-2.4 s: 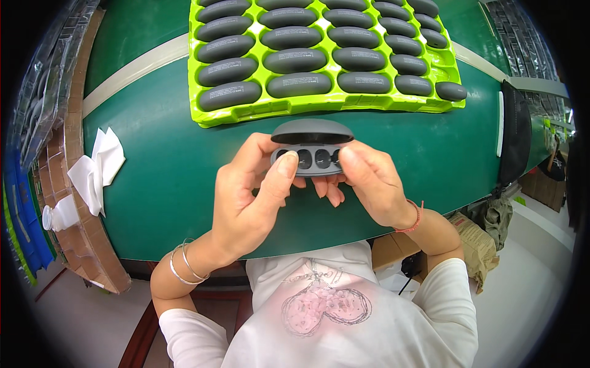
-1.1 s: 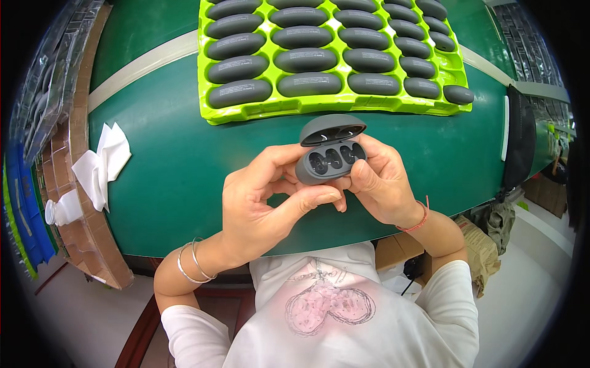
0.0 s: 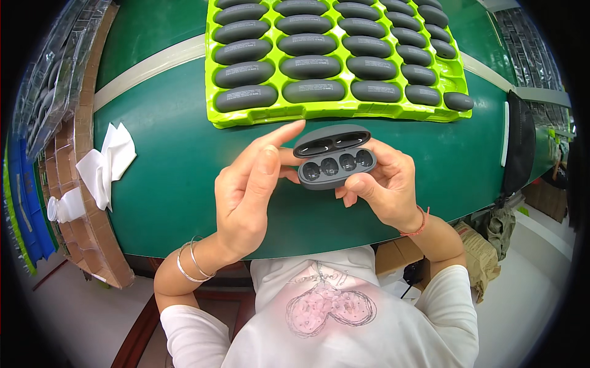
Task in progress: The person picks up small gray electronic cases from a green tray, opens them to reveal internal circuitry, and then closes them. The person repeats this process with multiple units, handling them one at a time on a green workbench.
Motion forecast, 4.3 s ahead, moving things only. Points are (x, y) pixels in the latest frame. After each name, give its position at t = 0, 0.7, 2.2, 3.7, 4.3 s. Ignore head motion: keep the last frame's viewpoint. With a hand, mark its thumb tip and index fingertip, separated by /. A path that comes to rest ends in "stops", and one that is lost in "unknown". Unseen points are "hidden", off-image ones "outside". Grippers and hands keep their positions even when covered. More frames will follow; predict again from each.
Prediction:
gray earbud charging case: (336, 161) (339, 169) (351, 193) (351, 180) (457, 86)
left hand: (266, 149)/(298, 124) (277, 159)/(308, 149) (325, 224)/(323, 182) (323, 193)/(328, 151) (315, 187)/(323, 156)
right hand: (340, 182)/(335, 157) (356, 174)/(336, 161) (349, 200)/(351, 167) (334, 223)/(350, 148) (440, 104)/(449, 76)

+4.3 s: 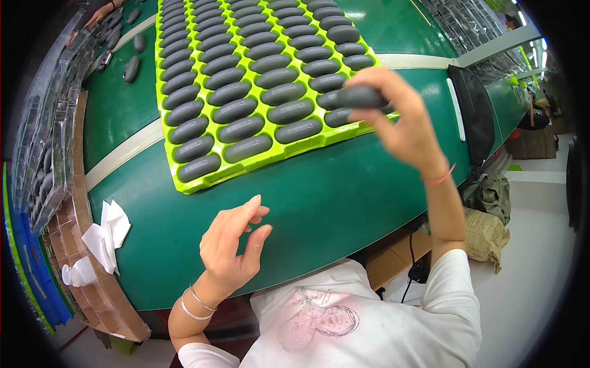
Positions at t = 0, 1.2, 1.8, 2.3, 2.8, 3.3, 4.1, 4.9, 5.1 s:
gray earbud charging case: (360, 98) (382, 86) (375, 88) stops
gray lidded case insert with circuitry: (132, 68) (132, 68) (132, 68) (132, 61) (230, 175) (252, 190) (263, 212) (262, 195) (265, 197)
left hand: (268, 224)/(260, 199) (267, 208)/(271, 197) (127, 67)/(120, 61) (136, 59)/(141, 61) (214, 185)/(230, 155) (256, 212)/(242, 172) (265, 231)/(260, 219) (268, 222)/(253, 194) (265, 219)/(252, 195)
right hand: (356, 119)/(352, 92) (374, 86)/(371, 73) unknown

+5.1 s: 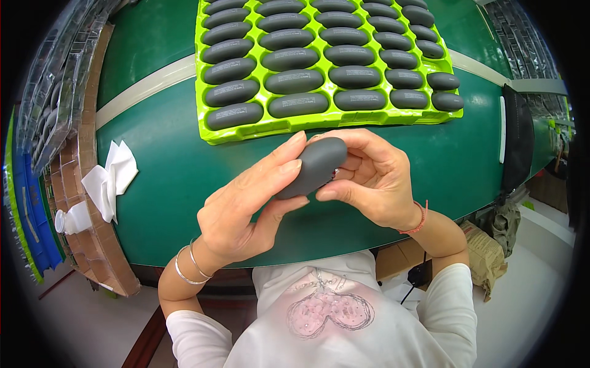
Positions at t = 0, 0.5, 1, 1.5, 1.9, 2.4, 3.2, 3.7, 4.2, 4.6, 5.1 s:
gray lidded case insert with circuitry: (313, 167) (308, 167) (293, 200) (316, 185) (313, 190) (313, 200) (309, 191) (310, 174) (314, 181) (312, 177) (312, 197)
left hand: (303, 193)/(302, 162) (293, 183)/(288, 149) (281, 198)/(296, 196) (265, 193)/(283, 158) (284, 215)/(285, 163) (286, 217)/(283, 170) (276, 195)/(281, 163) (300, 193)/(280, 141) (297, 192)/(289, 159) (296, 187)/(291, 156) (284, 184)/(293, 175)
right hand: (323, 191)/(319, 142) (316, 185)/(316, 155) (332, 215)/(319, 180) (332, 205)/(358, 183) (329, 208)/(356, 182) (327, 228)/(356, 189) (324, 219)/(355, 184) (322, 201)/(352, 155) (327, 183)/(345, 129) (328, 186)/(343, 139) (329, 197)/(344, 179)

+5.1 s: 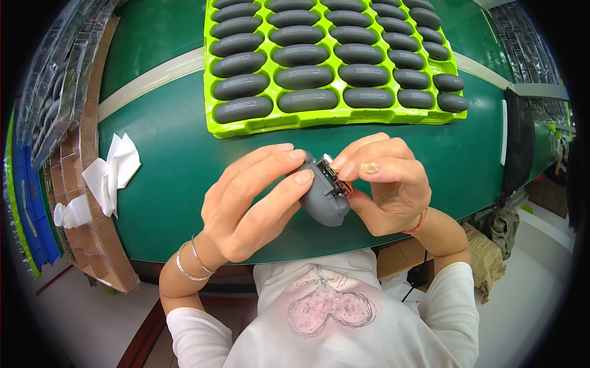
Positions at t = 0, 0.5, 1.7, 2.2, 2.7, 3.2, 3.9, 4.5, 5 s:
gray lidded case insert with circuitry: (324, 191) (320, 205) (327, 202) (324, 181) (314, 171) (305, 165) (305, 167) (297, 158) (304, 165)
gray case bottom shell: (436, 52) (436, 52) (436, 52) (436, 52) (436, 52) (437, 53) (442, 55) (348, 143) (332, 162)
left hand: (293, 179)/(305, 169) (300, 200)/(314, 214) (294, 187)/(306, 179) (315, 195)/(310, 155) (300, 186)/(307, 146) (304, 180)/(304, 149) (305, 176)/(302, 150) (300, 175)/(293, 138) (303, 183)/(296, 147)
right hand: (338, 193)/(357, 174) (335, 193)/(342, 194) (333, 201)/(341, 178) (332, 196)/(341, 167) (334, 182)/(331, 192) (445, 61)/(444, 46) (458, 63)/(441, 33) (357, 151)/(344, 101) (338, 183)/(322, 127)

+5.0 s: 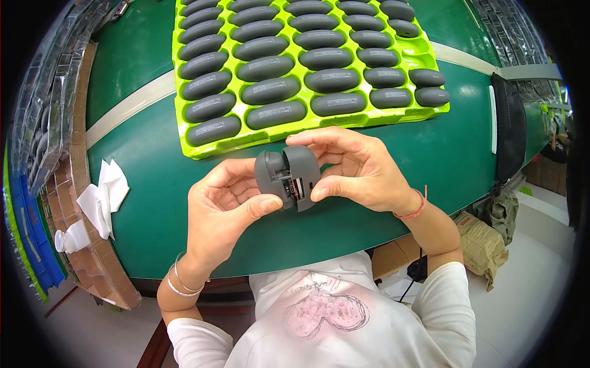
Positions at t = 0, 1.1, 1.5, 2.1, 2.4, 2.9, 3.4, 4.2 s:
gray lidded case insert with circuitry: (276, 180) (278, 181) (291, 203) (295, 234) (291, 198) (290, 175) (291, 173) (294, 165)
gray case bottom shell: (303, 175) (303, 178) (315, 196) (320, 225) (320, 191) (317, 172) (313, 176) (305, 182)
left hand: (276, 198)/(267, 162) (282, 205)/(267, 165) (279, 203)/(279, 192) (283, 224)/(287, 223) (290, 213)/(277, 186) (287, 198)/(275, 160) (283, 199)/(276, 162) (300, 208)/(279, 147)
right hand: (310, 195)/(291, 140) (304, 204)/(294, 150) (314, 193)/(309, 170) (314, 210)/(316, 203) (308, 211)/(302, 169) (306, 200)/(302, 148) (303, 202)/(303, 154) (305, 195)/(305, 135)

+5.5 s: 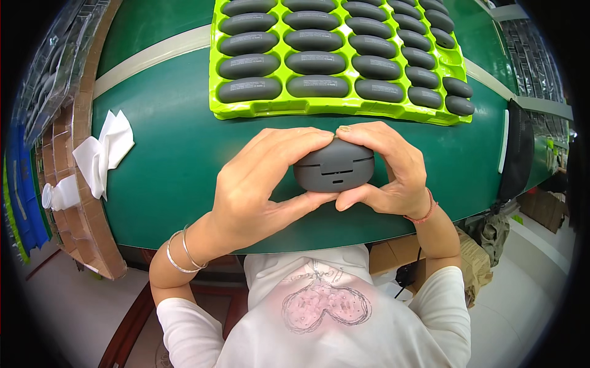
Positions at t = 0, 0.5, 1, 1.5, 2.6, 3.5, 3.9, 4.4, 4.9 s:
gray lidded case insert with circuitry: (333, 155) (334, 179) (327, 207) (333, 161) (332, 156) (323, 168) (329, 177) (330, 166) (339, 153)
gray case bottom shell: (336, 178) (337, 200) (336, 223) (340, 181) (337, 176) (328, 190) (332, 198) (332, 185) (345, 175)
left hand: (326, 189)/(327, 139) (326, 203)/(327, 158) (324, 218)/(322, 194) (329, 193)/(326, 149) (324, 189)/(324, 133) (304, 155)/(305, 138) (236, 125)/(294, 131) (265, 139)/(301, 140) (301, 168)/(313, 118)
right hand: (334, 208)/(344, 133) (339, 223)/(338, 151) (335, 243)/(333, 183) (338, 203)/(343, 127) (387, 128)/(311, 149) (333, 198)/(322, 156) (331, 210)/(322, 160) (332, 198)/(326, 146) (345, 181)/(329, 137)

